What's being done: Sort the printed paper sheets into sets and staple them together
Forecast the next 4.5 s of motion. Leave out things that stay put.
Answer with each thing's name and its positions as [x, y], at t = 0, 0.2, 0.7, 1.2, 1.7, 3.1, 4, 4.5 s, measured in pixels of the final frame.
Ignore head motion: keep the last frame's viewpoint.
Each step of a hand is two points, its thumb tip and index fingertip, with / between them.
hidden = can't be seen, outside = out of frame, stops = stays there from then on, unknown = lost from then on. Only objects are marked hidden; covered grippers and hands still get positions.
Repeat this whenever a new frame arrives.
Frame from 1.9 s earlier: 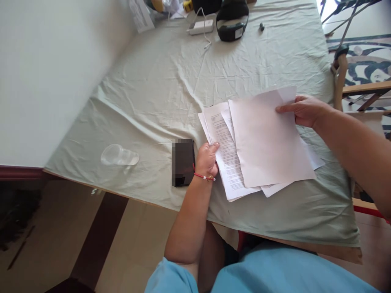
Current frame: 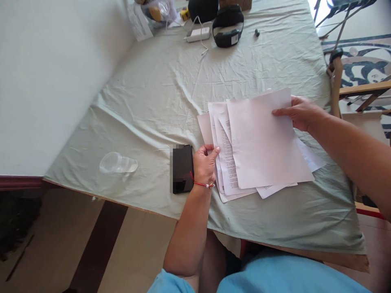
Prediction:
stack of white printed paper sheets: [257, 146] [257, 147] [263, 136] [264, 142] [257, 139] [256, 140] [251, 145] [250, 143]
left hand: [220, 146]/[215, 147] [216, 146]/[211, 147] [217, 158]/[213, 147] [218, 159]/[220, 149] [218, 151]/[220, 145] [219, 144]/[216, 144] [218, 149]/[216, 145] [211, 146]/[204, 139]
right hand: [271, 115]/[272, 106] [272, 115]/[273, 108] [284, 104]/[288, 88] [284, 102]/[284, 89] [278, 109]/[279, 96] [285, 100]/[286, 86] [267, 111]/[268, 105] [267, 111]/[268, 105]

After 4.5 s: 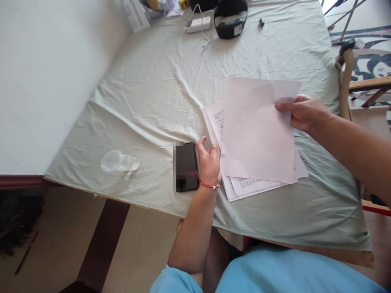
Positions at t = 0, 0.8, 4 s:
stack of white printed paper sheets: [255, 140] [254, 145] [252, 150]
left hand: [215, 143]/[207, 137] [217, 138]/[219, 142] [221, 143]/[222, 143]
right hand: [273, 107]/[275, 100] [269, 115]/[268, 109] [282, 99]/[283, 95]

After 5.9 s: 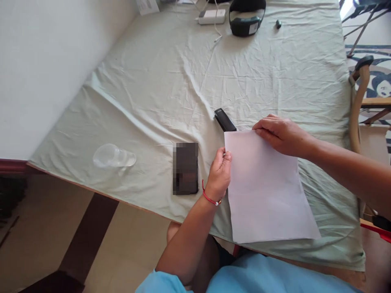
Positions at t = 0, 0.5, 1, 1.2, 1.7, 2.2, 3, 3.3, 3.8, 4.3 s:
stack of white printed paper sheets: [266, 184] [265, 190] [267, 192] [269, 193] [274, 194] [273, 196] [277, 198] [275, 198] stops
left hand: [232, 150]/[233, 154] [231, 151]/[234, 154] [235, 151]/[237, 158] [235, 151]/[238, 158] [239, 152]/[239, 161] [236, 152]/[239, 154] [238, 152]/[240, 154] [237, 152]/[239, 154] [240, 151]/[241, 156] [237, 151]/[239, 154]
right hand: [257, 130]/[251, 136] [255, 137]/[246, 138] [255, 140]/[246, 140] [257, 138]/[247, 141] [255, 140]/[244, 140] [252, 143]/[243, 145] [251, 147]/[235, 142] [248, 147]/[239, 144] [246, 149]/[232, 141] [250, 142]/[240, 141]

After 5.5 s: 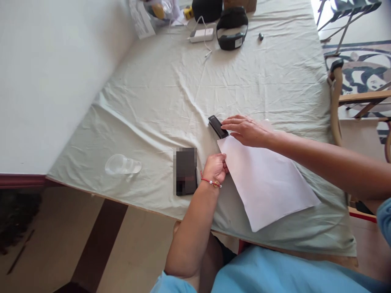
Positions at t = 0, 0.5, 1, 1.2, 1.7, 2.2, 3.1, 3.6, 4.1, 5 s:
stack of white printed paper sheets: hidden hidden [262, 172] [258, 174] [258, 178] [260, 180] [258, 147] [253, 148] [256, 150] [256, 151]
black stapler: [218, 127] [219, 127] [217, 127] [217, 127] [217, 128] [217, 128] [211, 119] stops
right hand: [232, 133]/[219, 130] [227, 136]/[212, 133] [223, 136]/[211, 135] [228, 133]/[212, 135] [230, 136]/[211, 132] [233, 138]/[212, 133] [269, 127]/[269, 122] [265, 131]/[263, 124] unknown

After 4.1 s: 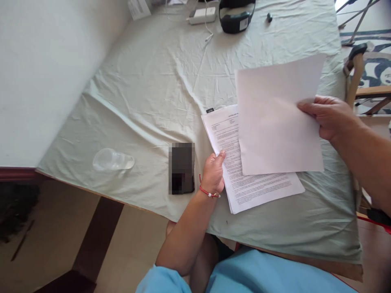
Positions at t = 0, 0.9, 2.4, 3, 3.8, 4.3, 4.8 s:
stack of white printed paper sheets: [260, 148] [259, 148] [256, 146] [268, 142] [261, 152] [263, 139] [262, 135]
left hand: [230, 147]/[229, 149] [230, 149]/[226, 146] [225, 146]/[219, 147] [223, 147]/[217, 149] [215, 147]/[208, 144] [211, 145]/[210, 145] [222, 147]/[213, 136]

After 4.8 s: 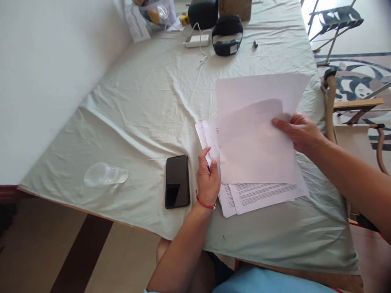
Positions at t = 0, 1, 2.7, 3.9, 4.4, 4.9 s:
stack of white printed paper sheets: [254, 146] [254, 150] [253, 155] [247, 162] [256, 167] [260, 185]
left hand: [216, 158]/[208, 148] [211, 160]/[211, 152] [213, 155]/[217, 156] [211, 155]/[216, 154] [227, 163]/[227, 158] [231, 162]/[232, 157]
right hand: [271, 121]/[273, 120] [271, 124]/[274, 122] [290, 112]/[292, 111] [259, 138]/[258, 138] unknown

